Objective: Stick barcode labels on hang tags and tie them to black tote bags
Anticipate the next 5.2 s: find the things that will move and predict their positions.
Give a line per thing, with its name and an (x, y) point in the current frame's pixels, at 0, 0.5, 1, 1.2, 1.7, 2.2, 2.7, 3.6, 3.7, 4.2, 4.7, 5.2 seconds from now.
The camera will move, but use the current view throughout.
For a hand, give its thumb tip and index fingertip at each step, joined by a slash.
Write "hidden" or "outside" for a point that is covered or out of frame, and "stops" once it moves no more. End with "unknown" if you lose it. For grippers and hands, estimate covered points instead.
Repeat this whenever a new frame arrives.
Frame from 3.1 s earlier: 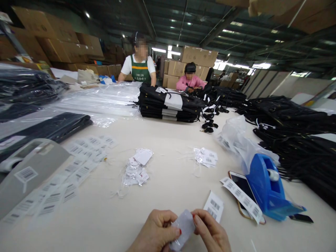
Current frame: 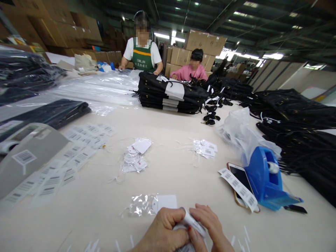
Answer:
curled strip of barcode labels: (190, 225) (187, 227) (205, 227) (204, 213) (198, 193) stops
single barcode sticker: hidden hidden hidden (240, 232) (236, 250) (208, 239) (180, 210) (166, 203) stops
left hand: (197, 236)/(194, 239) (196, 233)/(187, 237) (195, 236)/(203, 241) (201, 221)/(209, 220) (213, 231)/(210, 243) (198, 228)/(193, 231) (166, 207)/(170, 205) (155, 211)/(157, 217) (155, 212)/(158, 215) (156, 213)/(161, 213) (157, 216)/(161, 214) (151, 210)/(160, 201)

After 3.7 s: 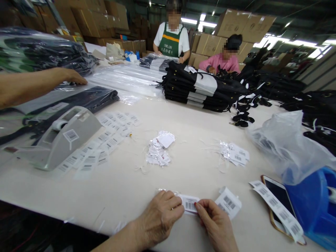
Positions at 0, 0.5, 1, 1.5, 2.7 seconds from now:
white hang tag in clear sleeve: (186, 204) (186, 204) (183, 199) (185, 204) (172, 202)
single barcode sticker: (190, 204) (189, 205) (188, 205) (187, 205) (174, 203)
left hand: (179, 211)/(181, 215) (180, 213)/(183, 213) (179, 215)/(183, 214) (174, 208)/(185, 202) (148, 196)/(151, 185)
right hand: (196, 202)/(197, 210) (195, 203)/(195, 210) (186, 219)/(188, 204) (184, 220)/(186, 201) (184, 217)/(191, 198)

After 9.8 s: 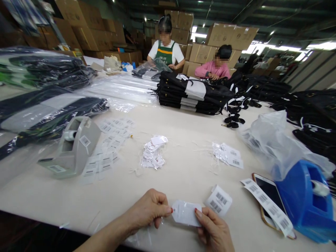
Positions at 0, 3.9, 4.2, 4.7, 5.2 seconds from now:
curled strip of barcode labels: (218, 201) (218, 224) (213, 192) (212, 188) (212, 188)
white hang tag in clear sleeve: (187, 213) (186, 206) stops
single barcode sticker: hidden hidden outside outside (191, 212)
left hand: (173, 210)/(166, 216) (222, 240)/(231, 244) (212, 208)/(216, 192) outside/(214, 251) (180, 206)/(184, 204)

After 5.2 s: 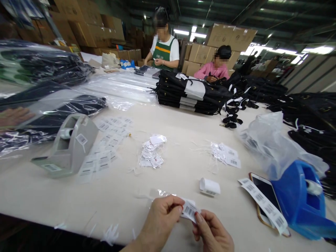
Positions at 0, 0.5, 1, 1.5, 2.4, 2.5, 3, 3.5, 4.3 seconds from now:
white hang tag in clear sleeve: (184, 204) (180, 203) (180, 203) (180, 204) (181, 204) (180, 205) (181, 208) (163, 201) (160, 200)
single barcode sticker: (190, 211) (185, 208) (186, 209) (186, 210) (184, 208) (184, 208) (183, 207) (164, 202) (159, 201)
left hand: (179, 205)/(183, 203) (174, 213)/(174, 220) (174, 215)/(177, 217) (175, 216)/(179, 215) (173, 216)/(177, 217) (172, 214)/(177, 216) (163, 209)/(168, 189) (155, 206)/(160, 185) (145, 189)/(137, 199)
right hand: (199, 212)/(198, 215) (189, 204)/(192, 214) (189, 203)/(192, 214) (188, 205)/(191, 215) (178, 221)/(181, 204) (179, 223)/(179, 206) (185, 222)/(195, 203) (175, 217)/(179, 200) (154, 212)/(152, 196)

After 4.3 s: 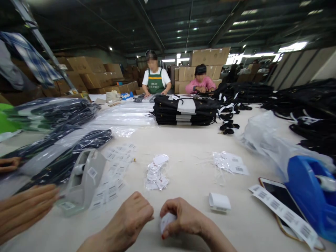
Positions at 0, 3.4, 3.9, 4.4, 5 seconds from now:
white hang tag in clear sleeve: (168, 223) (237, 159) stops
single barcode sticker: (169, 225) (237, 160) stops
white hang tag in clear sleeve: (161, 160) hidden (203, 235) (197, 238) (198, 233)

